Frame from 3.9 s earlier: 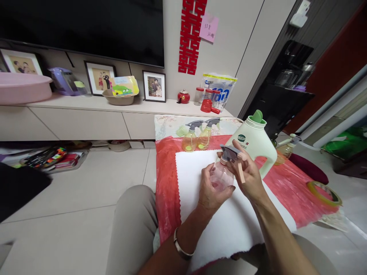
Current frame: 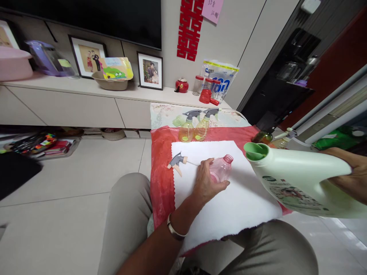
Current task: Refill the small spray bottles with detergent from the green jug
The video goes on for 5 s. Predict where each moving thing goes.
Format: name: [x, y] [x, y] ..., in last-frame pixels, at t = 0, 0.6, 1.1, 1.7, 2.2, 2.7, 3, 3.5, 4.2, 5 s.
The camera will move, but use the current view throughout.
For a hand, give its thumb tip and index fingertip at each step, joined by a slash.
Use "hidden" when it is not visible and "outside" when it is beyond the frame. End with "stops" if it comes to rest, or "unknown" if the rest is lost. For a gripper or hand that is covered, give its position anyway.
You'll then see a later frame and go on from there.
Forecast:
pale green detergent jug: [303, 180] [296, 177] [295, 175] [295, 172] [295, 170] [296, 169] stops
right hand: [324, 173]/[319, 160] [314, 172]/[303, 159] [310, 168]/[299, 156] [316, 166]/[302, 155] [316, 165]/[304, 148] [315, 164]/[305, 147] [319, 164]/[308, 146] unknown

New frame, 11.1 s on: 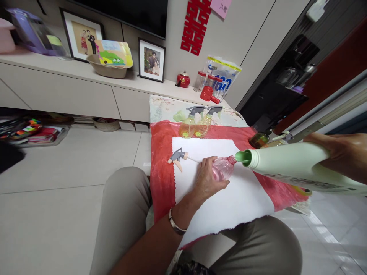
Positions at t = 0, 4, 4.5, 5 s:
pink translucent spray bottle: [223, 168] [216, 164] stops
grey spray head with peach trigger: [177, 155] [173, 159] [204, 146] [256, 123]
pale green detergent jug: [295, 166] [243, 133] stops
left hand: [226, 183]/[217, 159] [222, 178]/[210, 155] stops
right hand: [318, 164]/[307, 147] [169, 160]/[173, 154] unknown

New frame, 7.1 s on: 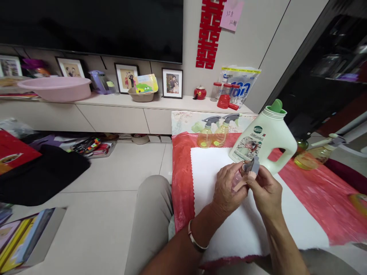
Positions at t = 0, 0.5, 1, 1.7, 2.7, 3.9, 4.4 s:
pink translucent spray bottle: [238, 181] [238, 181] [236, 180] [236, 179] [236, 180] [246, 181] [240, 182]
grey spray head with peach trigger: [251, 167] [249, 169] [248, 167] [245, 161] [247, 163] [244, 161] [242, 160]
left hand: [244, 182]/[244, 163] [244, 183]/[245, 163] [244, 180]/[242, 166] [243, 180]/[241, 164] [242, 179]/[242, 165] [253, 178]/[243, 164] [249, 171]/[242, 163]
right hand: [243, 174]/[245, 164] [244, 174]/[245, 168] [242, 174]/[245, 167] [244, 170]/[243, 165] [245, 172]/[244, 171] [247, 174]/[245, 171] [235, 182]/[239, 168]

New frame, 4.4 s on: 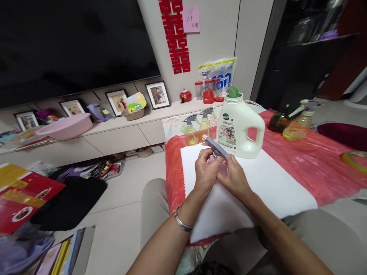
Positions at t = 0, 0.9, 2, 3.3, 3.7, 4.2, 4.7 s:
right hand: [216, 168]/[217, 155] [213, 170]/[218, 152] [212, 171]/[218, 152] [223, 159]/[219, 155] [223, 159]/[222, 158] [223, 160]/[221, 157] [220, 160]/[220, 156]

